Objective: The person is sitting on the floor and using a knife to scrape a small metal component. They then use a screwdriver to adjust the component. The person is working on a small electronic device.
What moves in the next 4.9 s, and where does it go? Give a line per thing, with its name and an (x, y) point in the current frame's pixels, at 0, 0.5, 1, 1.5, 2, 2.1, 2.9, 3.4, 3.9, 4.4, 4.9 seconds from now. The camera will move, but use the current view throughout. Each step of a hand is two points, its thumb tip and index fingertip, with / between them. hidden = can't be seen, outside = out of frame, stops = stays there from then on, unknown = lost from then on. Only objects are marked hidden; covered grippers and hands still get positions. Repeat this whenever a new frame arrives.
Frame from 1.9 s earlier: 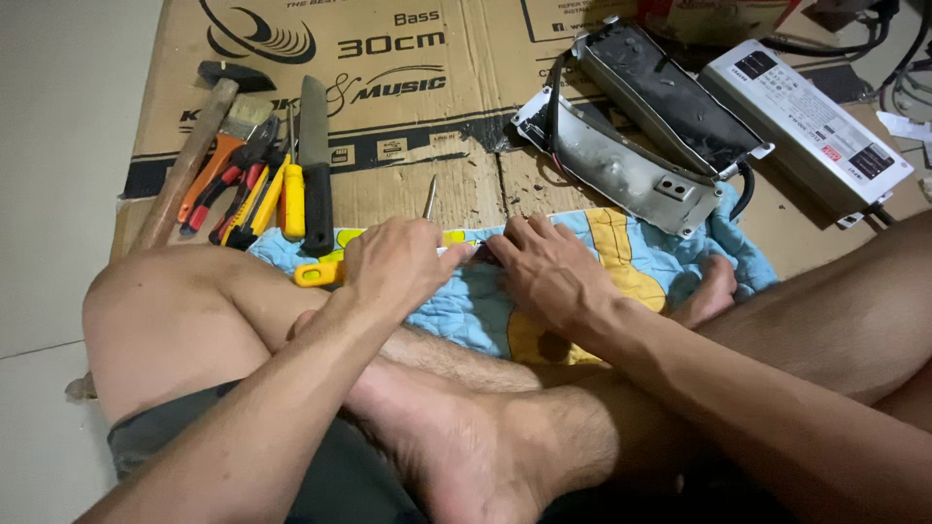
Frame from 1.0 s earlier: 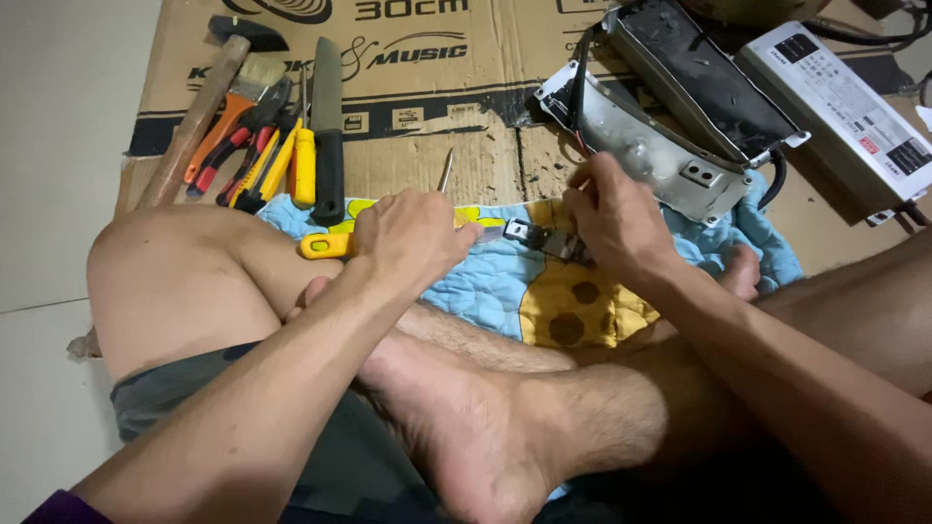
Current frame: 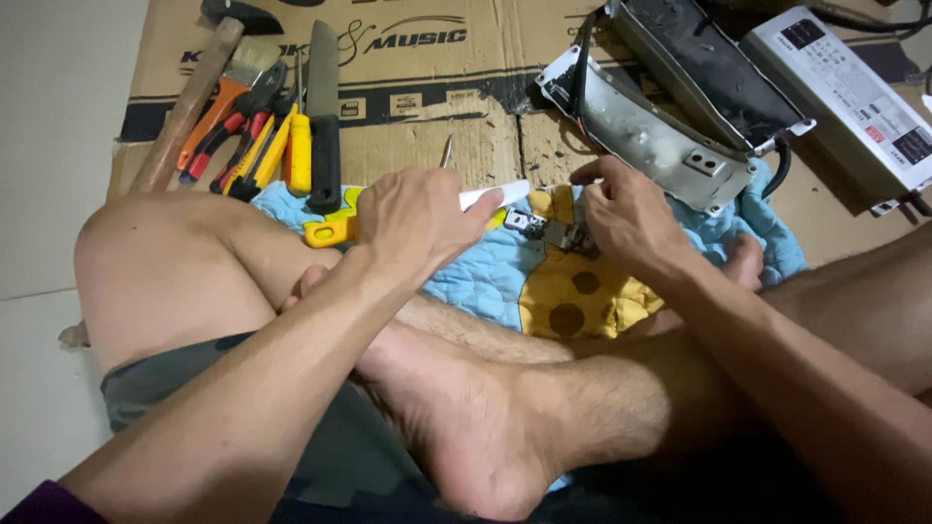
yellow-handled knife: (345, 229) (335, 234) (344, 235) (349, 216) (357, 234) (360, 234) (371, 237) (367, 239) (382, 239) (364, 237) (365, 235)
small metal electronic component: (553, 233) (555, 231) (555, 230) (541, 224) stops
left hand: (490, 194)/(452, 208) (445, 211)/(420, 188) (473, 202)/(456, 220) (477, 204)/(463, 211) (484, 205)/(459, 218) (489, 202)/(461, 219) (506, 219)/(482, 228) (502, 205)/(473, 222) (511, 218)/(491, 230) (493, 207)/(470, 219) (493, 198)/(465, 214)
right hand: (588, 193)/(568, 182) (553, 191)/(546, 194) (571, 263)/(589, 226) (559, 245)/(565, 214) (538, 245)/(557, 228) stops

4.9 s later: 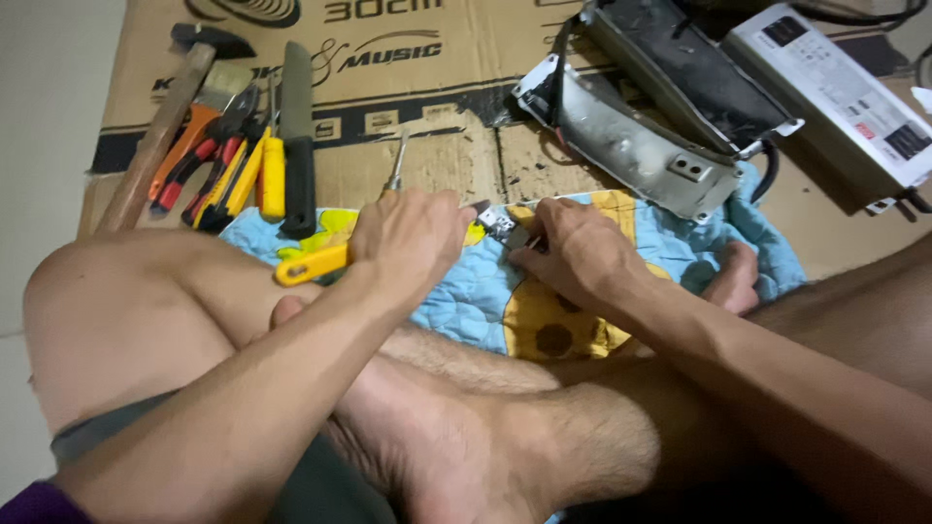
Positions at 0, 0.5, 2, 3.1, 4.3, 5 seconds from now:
yellow-handled knife: (336, 258) (327, 260) (339, 260) (335, 261) (334, 260) (315, 260)
left hand: (468, 213)/(441, 230) (464, 212)/(437, 232) (477, 210)/(451, 233) (473, 221)/(451, 231) (470, 227)/(450, 242) (468, 235)/(443, 252)
right hand: (519, 256)/(537, 240) (516, 257)/(538, 239) (523, 235)/(538, 237) (522, 252)/(541, 235) (523, 258)/(541, 240) (519, 263)/(540, 239)

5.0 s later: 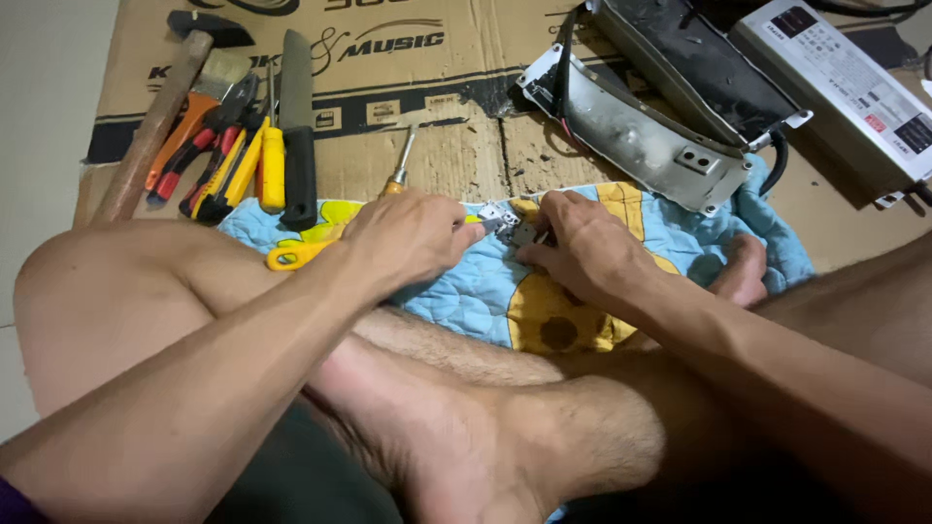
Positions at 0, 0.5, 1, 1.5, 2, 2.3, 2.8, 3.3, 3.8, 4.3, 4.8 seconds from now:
yellow-handled knife: (316, 252) (320, 230) (332, 227) (332, 237) (331, 243) (328, 244) (325, 251) (325, 254) (331, 237) (332, 243) (334, 246)
small metal electronic component: (521, 230) (523, 232) (525, 230) (524, 229) (525, 232) (526, 232) (524, 231) (521, 222) (515, 197) (516, 199) (510, 203)
left hand: (473, 227)/(446, 245) (468, 217)/(441, 230) (476, 223)/(452, 236) (470, 225)/(450, 239) (476, 235)/(451, 247) (470, 228)/(445, 238) (467, 230)/(445, 243) (465, 231)/(445, 245) (465, 172)/(442, 194) (467, 175)/(442, 204) (465, 180)/(444, 210)
right hand: (523, 256)/(544, 232) (531, 255)/(543, 230) (536, 244)/(543, 220) (539, 246)/(542, 221) (541, 243)/(539, 225) (540, 244)/(543, 222) (538, 245)/(543, 221) (538, 235)/(544, 215) (535, 207)/(542, 216) stops

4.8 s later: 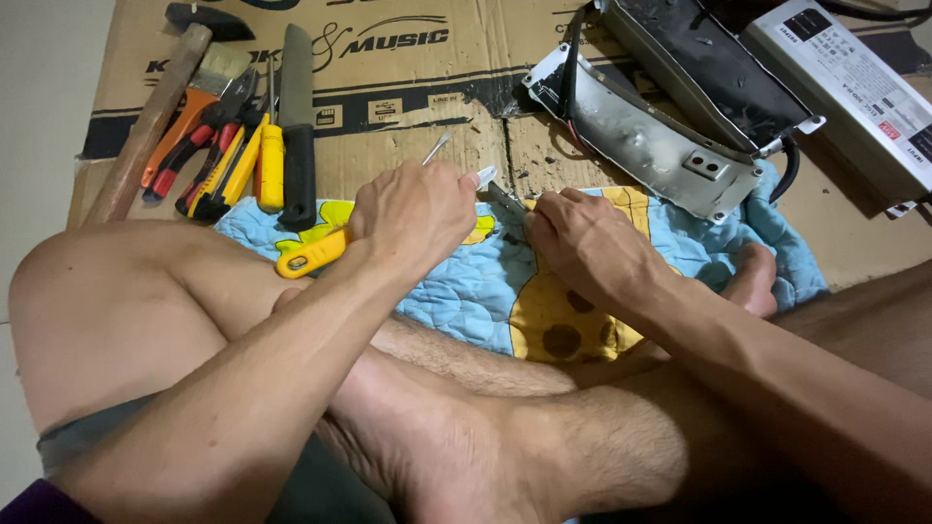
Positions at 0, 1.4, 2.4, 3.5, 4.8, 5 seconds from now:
yellow-handled knife: (333, 247) (333, 248) (336, 247) (339, 256) (298, 248) (338, 256)
left hand: (469, 182)/(447, 212) (472, 181)/(442, 209) (475, 189)/(451, 210) (486, 201)/(456, 224) (463, 190)/(455, 222) (493, 206)/(464, 232)

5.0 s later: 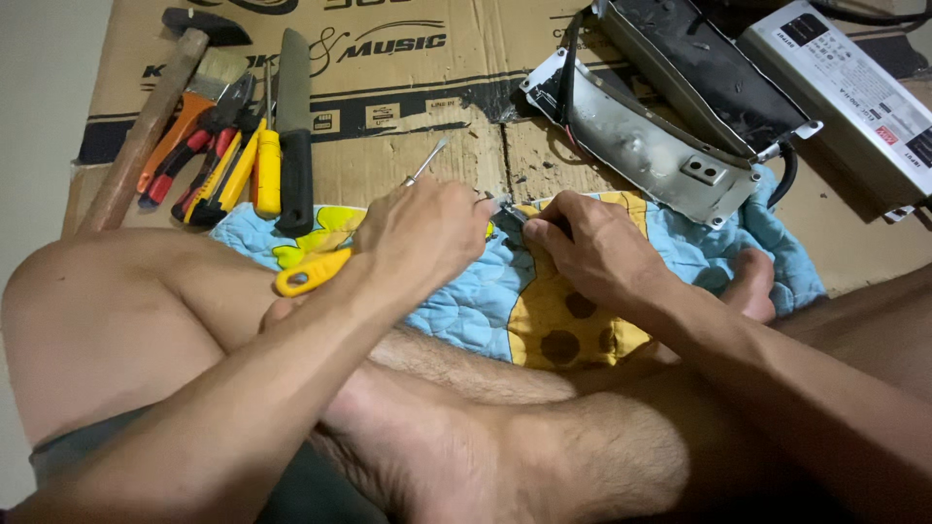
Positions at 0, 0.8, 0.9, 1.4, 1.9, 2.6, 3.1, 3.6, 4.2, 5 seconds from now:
yellow-handled knife: (335, 263) (326, 261) (326, 260) (324, 261) (317, 260) (335, 252) (342, 249) (333, 242) stops
left hand: (491, 213)/(462, 238) (473, 210)/(468, 229) (470, 211)/(469, 227) (472, 206)/(481, 222) (458, 196)/(464, 210) (469, 182)/(447, 209) (483, 201)/(457, 225) (470, 186)/(444, 211) (475, 200)/(452, 217) (474, 195)/(451, 216)

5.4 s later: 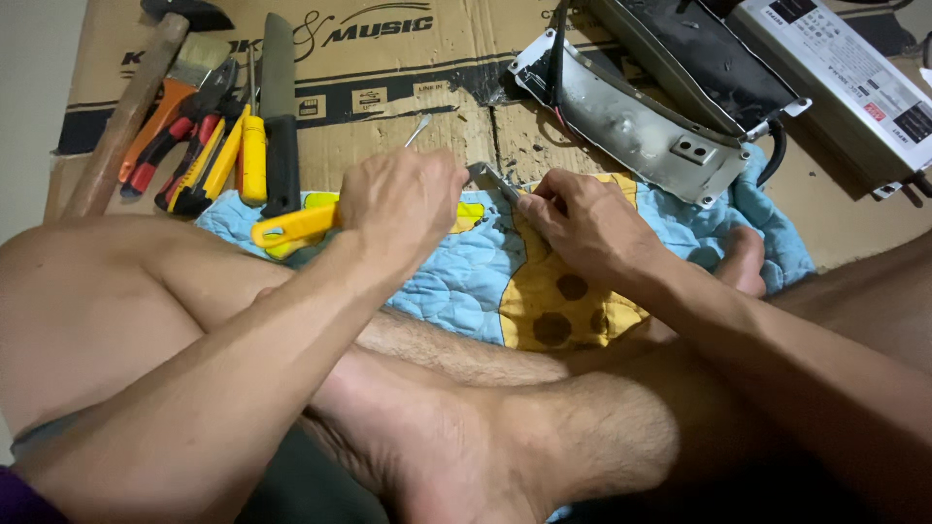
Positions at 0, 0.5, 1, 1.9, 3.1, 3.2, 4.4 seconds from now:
yellow-handled knife: (323, 220) (327, 220) (327, 218) (323, 221) (324, 218) (323, 219) (301, 246)
left hand: (452, 180)/(436, 199) (450, 181)/(441, 207) (466, 182)/(444, 201) (448, 183)/(433, 203) (460, 175)/(438, 199) (456, 176)/(434, 200) (467, 197)/(459, 230)

